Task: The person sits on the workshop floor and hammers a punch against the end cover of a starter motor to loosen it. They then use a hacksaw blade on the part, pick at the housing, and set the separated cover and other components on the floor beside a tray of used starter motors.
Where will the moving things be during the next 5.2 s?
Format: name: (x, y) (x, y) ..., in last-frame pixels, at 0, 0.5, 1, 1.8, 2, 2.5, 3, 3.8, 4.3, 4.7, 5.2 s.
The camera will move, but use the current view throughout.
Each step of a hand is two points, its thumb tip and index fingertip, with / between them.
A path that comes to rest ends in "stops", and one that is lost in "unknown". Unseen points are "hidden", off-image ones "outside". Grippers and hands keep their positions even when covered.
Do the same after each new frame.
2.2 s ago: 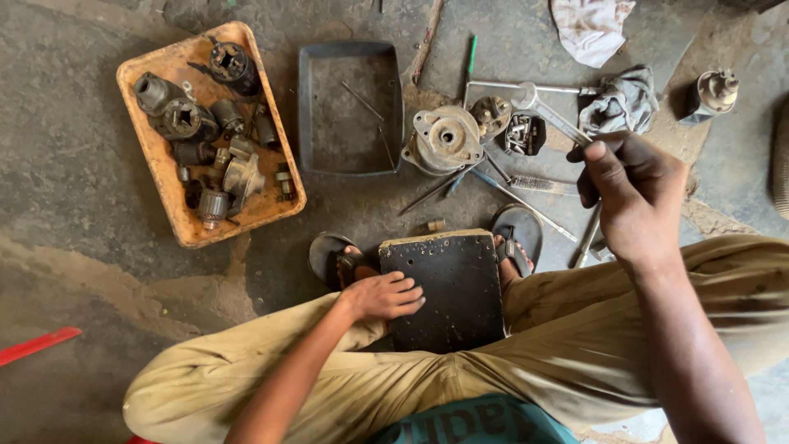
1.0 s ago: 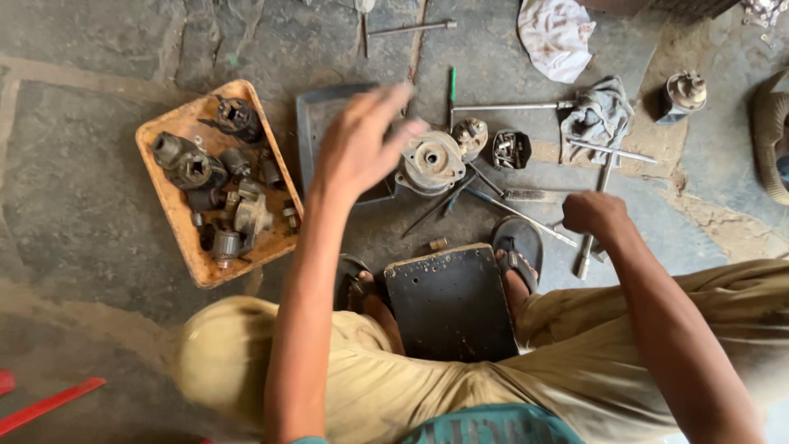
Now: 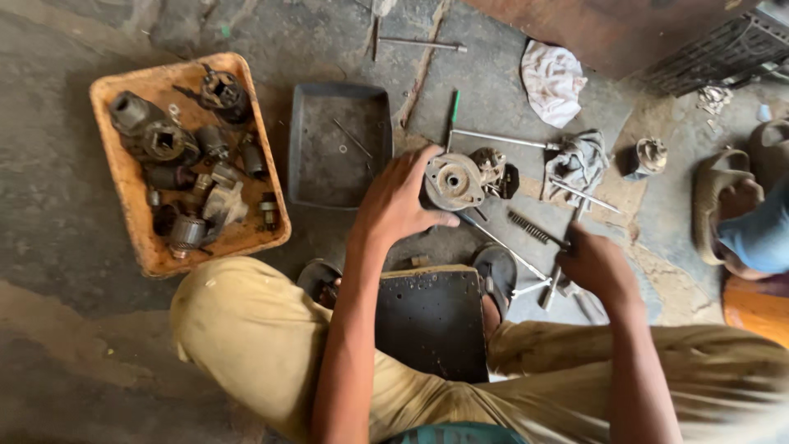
wooden-handled wire brush: (545, 234) (484, 213) (478, 214) (468, 186) (478, 233) (477, 227) (488, 244) (466, 178) (462, 177) (521, 222) (479, 152)
round metal starter motor end cover: (452, 181) (466, 177) (463, 178) (450, 181) (452, 182) (451, 181) (450, 180) (447, 178) (446, 178) (454, 165) (396, 137)
left hand: (456, 222)/(436, 146) (475, 215)/(454, 142) (472, 216)/(451, 145) (463, 216)/(439, 149) (462, 218)/(438, 148) (460, 216)/(436, 147) (458, 217)/(431, 149) (459, 217)/(427, 157) (455, 217)/(430, 154) (472, 202)/(444, 126) (417, 168)/(348, 98)
right hand: (562, 253)/(568, 240) (489, 255)/(496, 214) (481, 259)/(494, 215) (466, 235)/(479, 196) (475, 270)/(487, 234) (474, 269)/(487, 232) (480, 277)/(495, 240) (467, 226)/(474, 191) (466, 228)/(472, 189) (525, 280)/(540, 235) (484, 203)/(498, 169)

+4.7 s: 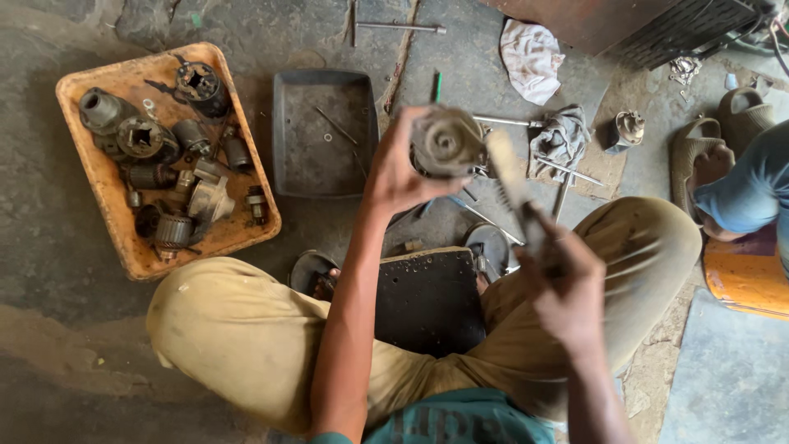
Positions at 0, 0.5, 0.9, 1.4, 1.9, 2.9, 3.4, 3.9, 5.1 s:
wooden-handled wire brush: (517, 192) (468, 126) (440, 146) (415, 128) (420, 146) (446, 135) (456, 155) (451, 146) (415, 196)
round metal starter motor end cover: (445, 142) (384, 115) (377, 119) (391, 129) (397, 145) (422, 162) (442, 153) (428, 166) (383, 158)
left hand: (464, 180)/(432, 104) (409, 147)/(333, 80) (378, 134)/(342, 79) (359, 134)/(383, 91) (356, 128)/(397, 99) (376, 134)/(408, 110) (414, 138)/(421, 110) (413, 137)/(420, 103) (357, 144)/(391, 110)
right hand: (522, 252)/(534, 206) (478, 179)/(488, 144) (449, 207)/(454, 164) (424, 202)/(425, 155) (431, 218)/(439, 165) (448, 208)/(457, 161) (455, 220)/(466, 170) (450, 213)/(465, 163) (424, 244)/(429, 201)

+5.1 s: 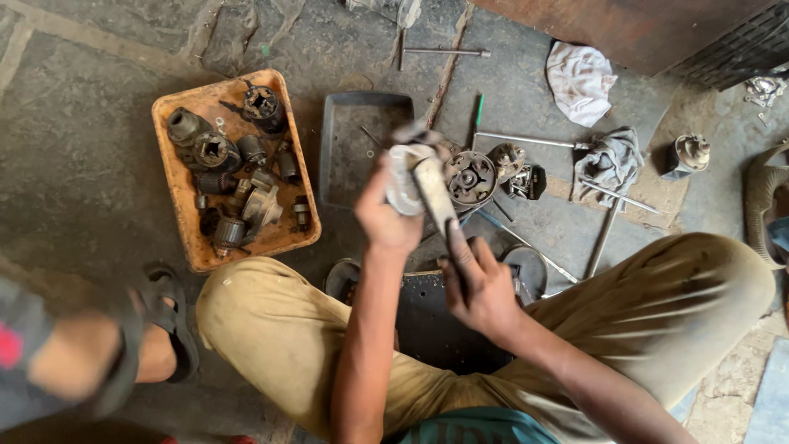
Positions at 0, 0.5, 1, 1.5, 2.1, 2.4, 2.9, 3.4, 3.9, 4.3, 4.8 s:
wooden-handled wire brush: (443, 213) (437, 210) (419, 219) (470, 187) (432, 218) (447, 185) (423, 216) (413, 228) (516, 143) (545, 138) (541, 151)
round metal starter motor end cover: (409, 176) (401, 176) (376, 171) (373, 166) (396, 175) (429, 189) (398, 173) (385, 177) (398, 177) (445, 195) (437, 191)
left hand: (385, 162)/(420, 131) (385, 160)/(394, 120) (356, 165)/(359, 122) (324, 156)/(358, 110) (358, 161)/(399, 131) (391, 154)/(427, 138) (369, 159)/(402, 137) (348, 163)/(388, 131) (354, 162)/(396, 130) (492, 201)/(480, 161) (466, 180)/(453, 150)
right hand: (449, 261)/(456, 219) (443, 267)/(450, 213) (436, 277)/(437, 216) (478, 256)/(479, 204) (445, 273)/(445, 222) (444, 248)/(454, 199) (434, 270)/(439, 223) (429, 274)/(426, 226) (499, 212)/(525, 158) (525, 203)/(559, 155) (529, 207)/(564, 157)

